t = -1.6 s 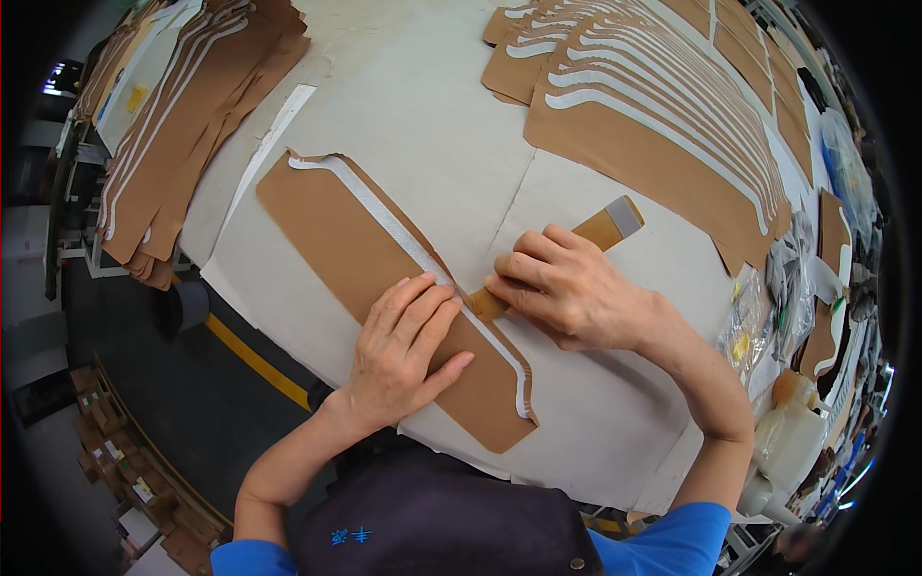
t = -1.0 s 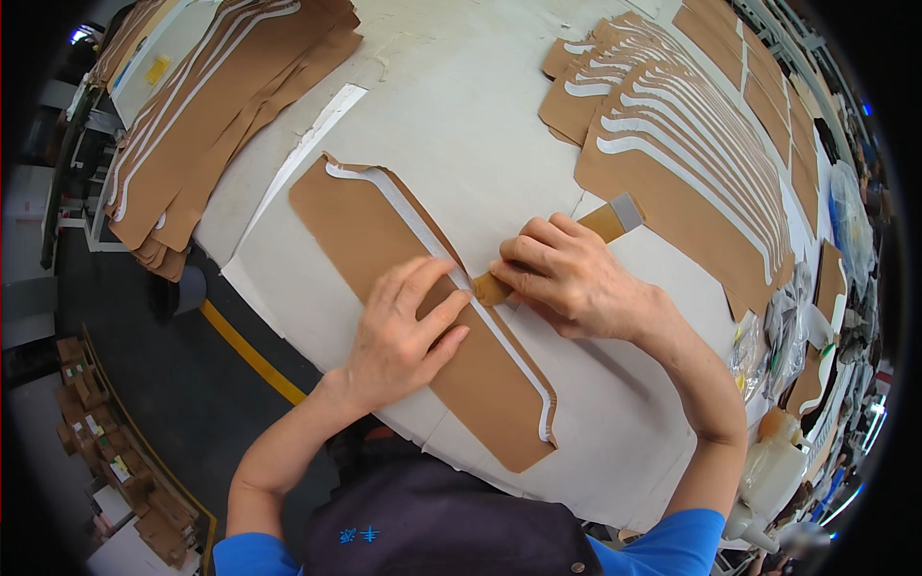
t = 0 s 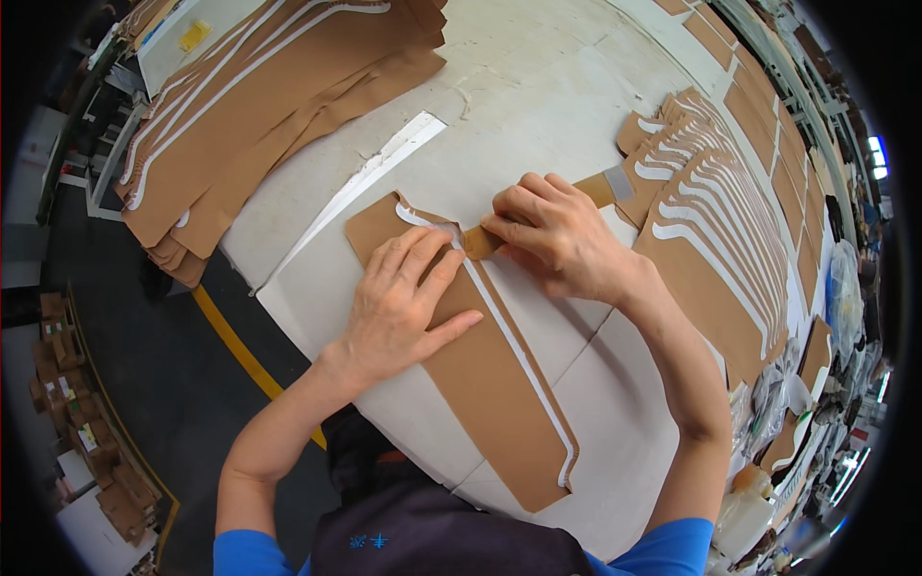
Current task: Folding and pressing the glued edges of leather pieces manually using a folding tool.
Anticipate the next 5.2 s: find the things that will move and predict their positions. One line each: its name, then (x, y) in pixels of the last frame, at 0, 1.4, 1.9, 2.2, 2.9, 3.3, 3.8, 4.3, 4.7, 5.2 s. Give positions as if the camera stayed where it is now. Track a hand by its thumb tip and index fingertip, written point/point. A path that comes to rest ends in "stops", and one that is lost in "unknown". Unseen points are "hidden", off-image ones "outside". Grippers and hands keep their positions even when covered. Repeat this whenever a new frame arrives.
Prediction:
flat bamboo folding tool: (550, 212) (547, 260) (525, 231) (504, 227) (638, 413) (634, 413) (660, 444) (669, 431) stops
brown leather piece with white strip: (464, 343) (457, 397) (454, 394) (456, 396) (464, 412) (468, 420) (470, 428) (471, 437) (468, 434) (461, 424)
left hand: (466, 313)/(458, 254) (466, 384)/(455, 326) (463, 384)/(456, 329) (458, 382)/(453, 329) (432, 343)/(446, 304) (423, 364)/(444, 361) (446, 367)/(474, 338) (406, 330)/(416, 313) (411, 332)/(428, 304) (412, 331)/(430, 298)
right hand: (509, 252)/(491, 231) (511, 306)/(492, 288) (499, 289)/(480, 280) (473, 290)/(464, 280) (620, 427)/(634, 402) (616, 424)/(634, 401) (650, 442)/(670, 427) (651, 409)/(665, 392) (469, 326)/(463, 310) (474, 324)/(441, 303)

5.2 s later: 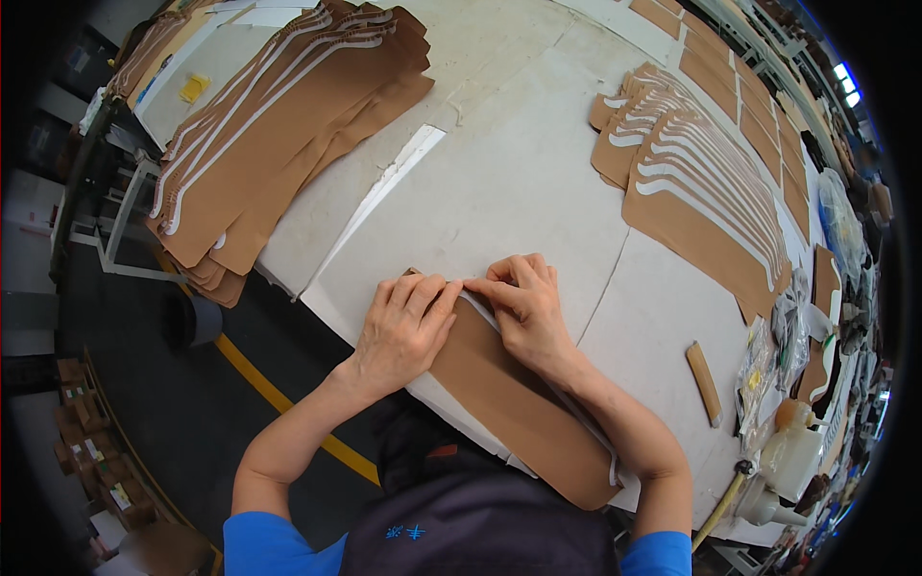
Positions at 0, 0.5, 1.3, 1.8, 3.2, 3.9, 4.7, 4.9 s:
brown leather piece with white strip: (504, 389) (505, 391) (462, 280) (283, 114) (273, 131) stops
brown leather piece with white strip: (712, 240) (712, 240) (712, 240) (712, 240) (562, 338) (506, 312) (501, 326) (504, 328)
left hand: (445, 318)/(457, 282) (447, 316)/(457, 281) (348, 225)/(344, 224) (361, 120)/(364, 102) (497, 320)/(514, 304) (622, 362)/(626, 352) (618, 357)/(623, 357) (618, 357)/(623, 360)
right hand: (499, 302)/(468, 286) (506, 306)/(476, 287) (706, 385)/(715, 368) (696, 348)/(709, 332) (503, 356)/(516, 331) (629, 371)/(629, 355) (627, 372)/(627, 366) (632, 374)/(630, 369)

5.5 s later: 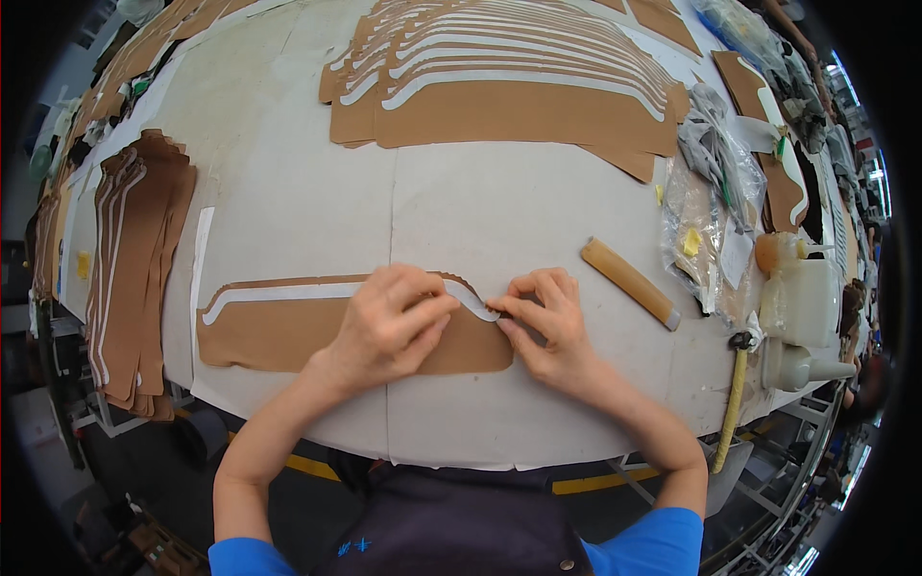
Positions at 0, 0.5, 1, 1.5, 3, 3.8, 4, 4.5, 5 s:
brown leather piece with white strip: (354, 324) (352, 323) (349, 326) (412, 325) (421, 326) (420, 333) (421, 333) (417, 344) (412, 321)
left hand: (438, 321)/(456, 305) (454, 321)/(472, 293) (348, 320)/(354, 303) (294, 331)/(267, 294) (311, 339)/(285, 313) (300, 344)/(285, 309) (300, 347)/(286, 311) (293, 345)/(279, 315) (254, 311)/(254, 302)
right hand: (507, 329)/(489, 307) (506, 323)/(480, 295) (527, 319)/(504, 300) (556, 321)/(542, 305) (315, 293)/(305, 295) (333, 285)/(311, 291) (348, 283)/(313, 294) (329, 317)/(286, 312) (632, 275)/(631, 242)

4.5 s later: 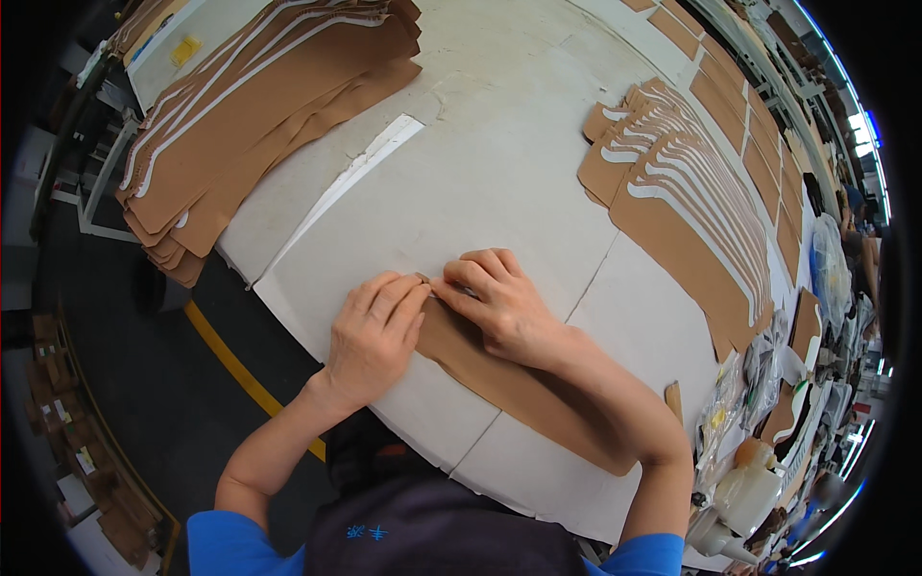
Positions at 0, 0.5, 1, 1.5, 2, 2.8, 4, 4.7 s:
flat bamboo folding tool: (676, 415) (680, 419) (640, 424) (620, 444) (625, 430) (630, 410) (628, 389) (617, 361)
brown leather piece with white strip: (521, 382) (519, 358) (487, 331) (471, 342) (468, 343) (465, 343) stops
left hand: (411, 315)/(427, 283) (391, 255)/(397, 247) (555, 412)/(577, 390) (524, 436)/(550, 414) (522, 436)/(556, 412) (520, 439)/(550, 411) (517, 440)/(544, 412) (521, 429)/(533, 390)
right hand: (467, 314)/(437, 285) (672, 414)/(686, 393) (608, 421)/(618, 392) (577, 452)/(580, 425) (581, 444)/(581, 417) (583, 436)/(581, 413) (583, 423)/(574, 404) (576, 403)/(562, 384)

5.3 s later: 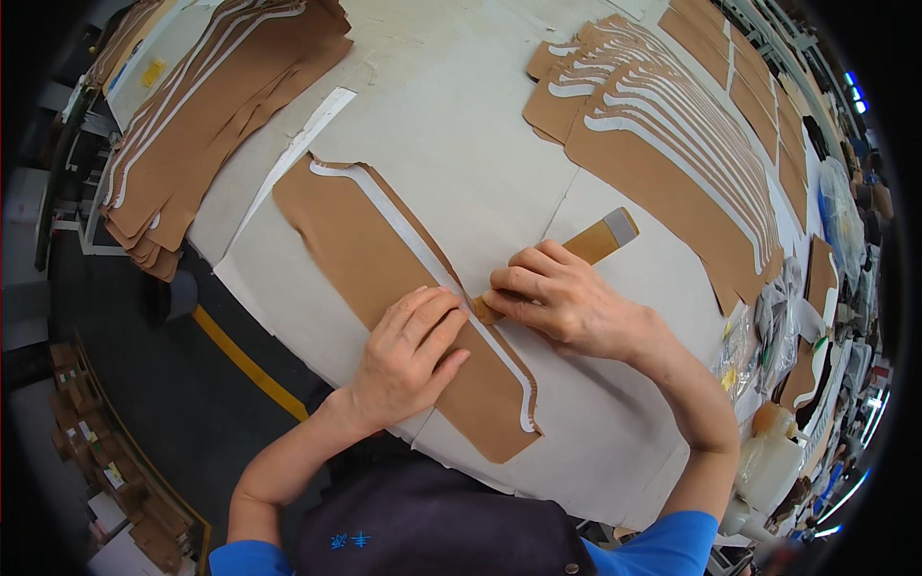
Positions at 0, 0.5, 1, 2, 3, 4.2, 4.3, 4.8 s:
flat bamboo folding tool: (556, 266) (492, 199) (409, 135) (354, 135) (335, 108) (602, 376) (605, 379) (663, 394)
brown leather piece with white strip: (406, 302) (405, 297) (403, 286) (395, 315) (388, 316) (420, 336) (421, 334) (431, 346)
left hand: (459, 355)/(466, 320) (428, 308)/(420, 265) (395, 266)/(387, 215) (400, 306)/(377, 247) (396, 306)/(376, 253) (351, 292)/(370, 278) (337, 278)/(350, 261) (398, 290)/(400, 265)
right hand: (530, 325)/(497, 302) (494, 269)/(461, 253) (449, 214)/(420, 204) (432, 222)/(398, 209) (389, 209)/(371, 210) (578, 358)/(584, 328) (579, 358)/(586, 329) (652, 366)/(666, 344)

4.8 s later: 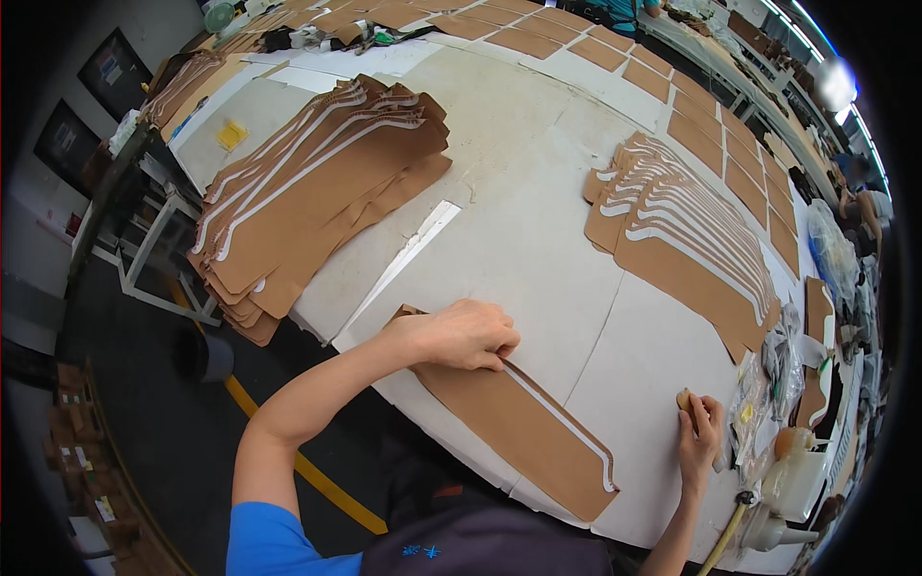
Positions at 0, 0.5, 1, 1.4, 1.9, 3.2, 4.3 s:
flat bamboo folding tool: (697, 426) (722, 414) (727, 417) stops
brown leather piece with white strip: (516, 415) (315, 190) (320, 183) stops
brown leather piece with white strip: (699, 285) (699, 285) (690, 286) (723, 252) (699, 291) (563, 405) (545, 393)
left hand: (496, 369)/(496, 350) (241, 180)/(239, 172) (601, 229)/(622, 223) (613, 226)/(631, 223) (639, 245)/(624, 199) (525, 377)/(537, 361) (644, 409)/(646, 406)
right hand: (684, 417)/(693, 397) (700, 411)/(710, 395) (637, 291)/(637, 285) (744, 281)/(741, 276) (673, 276)/(676, 270) (557, 374)/(562, 350) (656, 420)/(656, 414)

